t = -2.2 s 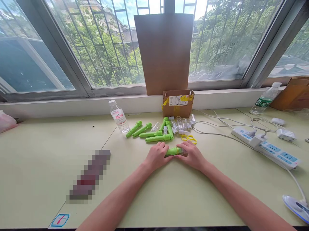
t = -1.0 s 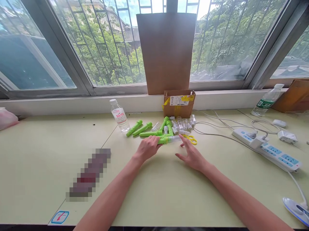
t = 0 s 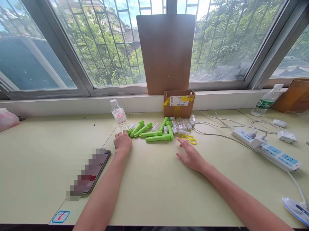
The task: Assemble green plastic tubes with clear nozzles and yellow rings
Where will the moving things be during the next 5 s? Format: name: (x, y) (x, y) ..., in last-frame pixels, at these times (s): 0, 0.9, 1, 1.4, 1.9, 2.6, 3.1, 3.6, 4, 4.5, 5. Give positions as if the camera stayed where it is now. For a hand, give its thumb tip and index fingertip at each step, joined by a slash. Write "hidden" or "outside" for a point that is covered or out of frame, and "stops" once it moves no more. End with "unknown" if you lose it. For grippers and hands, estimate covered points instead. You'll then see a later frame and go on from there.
green tube with clear nozzle: (127, 133) (124, 139) stops
green plastic tube: (137, 128) (136, 128) (136, 128) (136, 131) (140, 126) (173, 142) (170, 148) (171, 154) (170, 152) stops
yellow plastic ring: (193, 141) (193, 141) (193, 141) (193, 141) (193, 141) (193, 141) (193, 141) (193, 141) (190, 142) (188, 137) (189, 142)
left hand: (127, 136)/(126, 133) (140, 137)/(138, 132) (140, 137)/(138, 133) (140, 137)/(138, 135) (141, 131)/(140, 129) (164, 148)/(168, 144) (162, 150)/(167, 145) (164, 156)/(164, 157) (164, 154)/(164, 155) (166, 155)/(166, 152) (166, 155)/(167, 151)
right hand: (180, 154)/(177, 139) (180, 154)/(177, 139) (180, 154)/(176, 139) (180, 154)/(176, 140) (179, 154)/(176, 140) (183, 146)/(183, 135) (179, 149)/(184, 150) (181, 147)/(184, 155) (187, 142)/(186, 142) (186, 144)/(184, 145) (189, 146)/(186, 141)

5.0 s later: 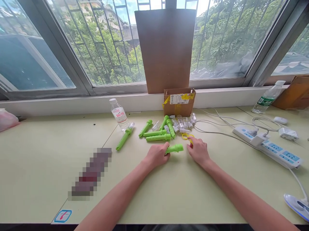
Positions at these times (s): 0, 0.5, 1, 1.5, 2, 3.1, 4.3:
yellow plastic ring: (190, 141) (185, 143) (185, 147) (190, 142) (188, 144) (187, 146) (188, 138)
right hand: (190, 145)/(187, 139) (186, 145)/(182, 139) (186, 147)/(183, 146) (190, 144)/(186, 142) stops

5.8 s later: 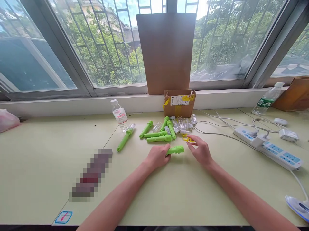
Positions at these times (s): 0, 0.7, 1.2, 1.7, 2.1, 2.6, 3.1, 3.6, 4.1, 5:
yellow plastic ring: (191, 141) (186, 140) (185, 140) (186, 140) (186, 141) (185, 141) (187, 141) (187, 141) (186, 144) (186, 144)
right hand: (189, 143)/(186, 136) (186, 144)/(185, 137) (185, 143)/(184, 134) (184, 144)/(184, 137) (185, 145)/(182, 141) (184, 145)/(183, 139) (185, 144)/(183, 138) (184, 144)/(185, 135) (183, 146)/(182, 143) (184, 146)/(182, 141)

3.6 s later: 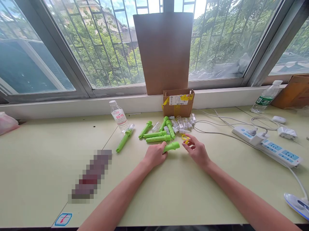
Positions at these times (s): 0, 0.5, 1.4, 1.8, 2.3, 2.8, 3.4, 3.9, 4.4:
yellow plastic ring: (186, 141) (185, 144) (185, 144) (185, 142) (185, 142) (185, 142) (181, 145) stops
right hand: (184, 144)/(185, 135) (183, 146)/(182, 143) (183, 145)/(182, 141) (184, 145)/(181, 140) (185, 145)/(181, 143) (184, 145)/(181, 141) (181, 148)/(180, 142) (180, 149)/(177, 142) (180, 150)/(177, 141)

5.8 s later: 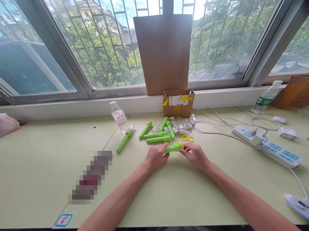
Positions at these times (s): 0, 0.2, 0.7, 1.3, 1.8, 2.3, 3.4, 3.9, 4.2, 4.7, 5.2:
green plastic tube: (170, 149) (171, 149) (171, 150) (167, 159) (167, 160) (167, 160) (165, 160) (165, 162) (164, 162) (165, 161) (167, 158)
left hand: (166, 152)/(167, 147) (166, 152)/(167, 147) (175, 155)/(173, 142) (176, 158)/(177, 145) (176, 155)/(178, 144) (176, 156)/(179, 148) (173, 150)/(176, 144) (176, 155)/(176, 146) (175, 153)/(175, 146) (174, 154)/(174, 148) (172, 147)/(177, 149)
right hand: (180, 151)/(178, 147) (180, 150)/(178, 146) (181, 151)/(179, 148) (178, 152)/(178, 149) (178, 151)/(179, 149) (178, 152)/(181, 153) (177, 154)/(180, 150) stops

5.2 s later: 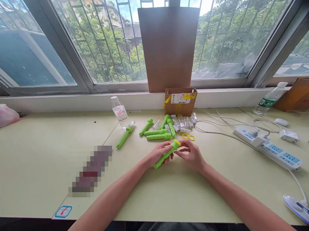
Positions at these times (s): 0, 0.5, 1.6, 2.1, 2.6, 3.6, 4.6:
green plastic tube: (167, 155) (166, 155) (173, 146) (172, 147) (175, 145) stops
yellow plastic ring: (178, 142) (179, 143) (184, 140) stops
left hand: (173, 145)/(177, 147) (172, 144)/(175, 155) (173, 147)/(171, 150) (172, 145)/(173, 152) (175, 145)/(174, 153) (175, 146)/(173, 154) (177, 151)/(173, 147)
right hand: (176, 152)/(179, 146) (176, 151)/(180, 146) (180, 148)/(186, 143) (179, 149)/(183, 143) (182, 146)/(188, 141) stops

